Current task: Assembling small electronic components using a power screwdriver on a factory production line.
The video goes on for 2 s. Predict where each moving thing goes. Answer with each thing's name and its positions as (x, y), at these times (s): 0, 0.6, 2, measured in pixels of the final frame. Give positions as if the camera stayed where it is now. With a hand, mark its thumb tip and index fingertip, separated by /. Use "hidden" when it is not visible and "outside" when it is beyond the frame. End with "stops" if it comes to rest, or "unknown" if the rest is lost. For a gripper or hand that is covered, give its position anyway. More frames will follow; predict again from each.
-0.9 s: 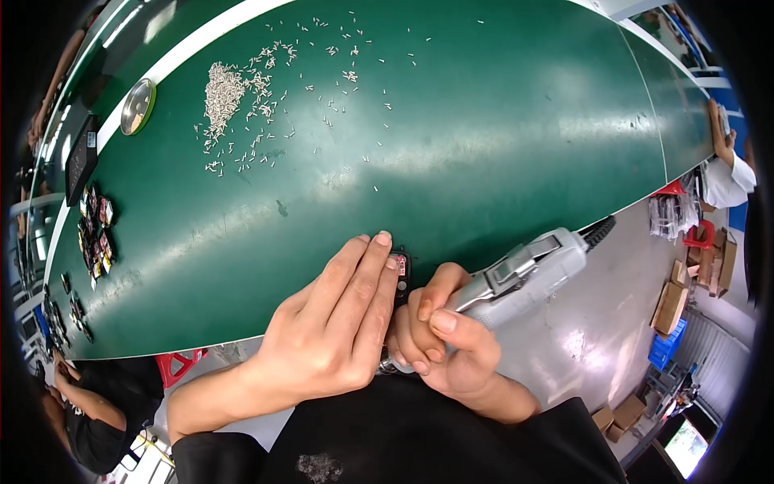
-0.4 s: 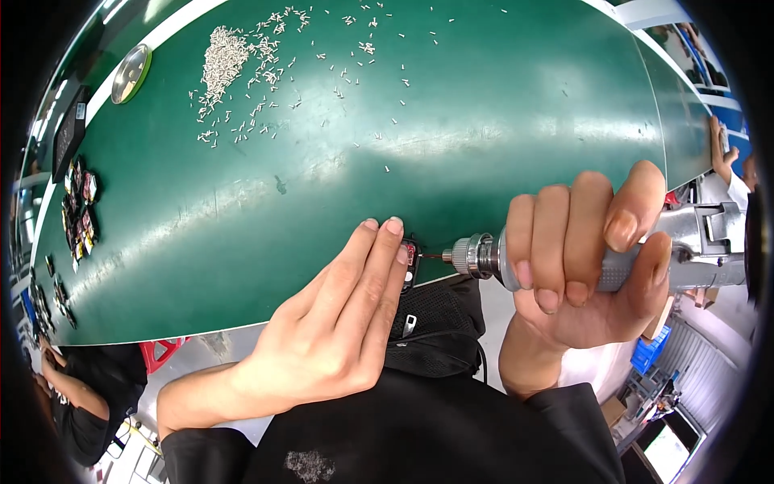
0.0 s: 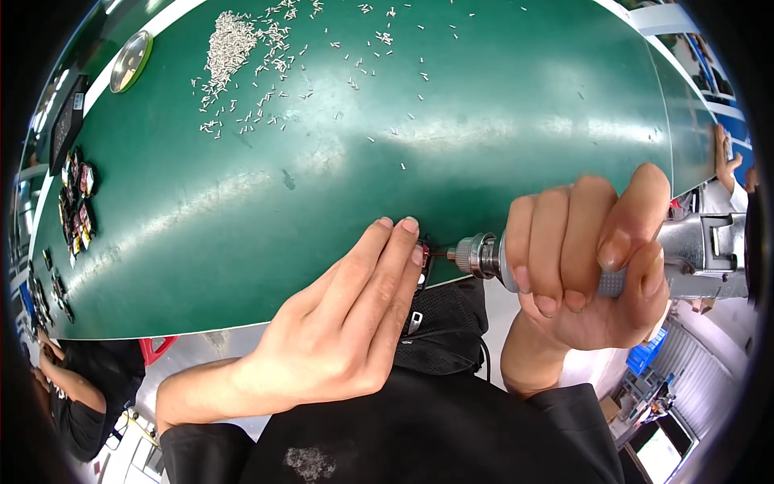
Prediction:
grey power screwdriver: (617, 257) (637, 266) (589, 216)
left hand: (374, 293)/(395, 251) (372, 303)/(396, 261) (188, 186)/(172, 155)
right hand: (668, 253)/(619, 250) (544, 306)/(558, 267) (605, 204)/(590, 210)

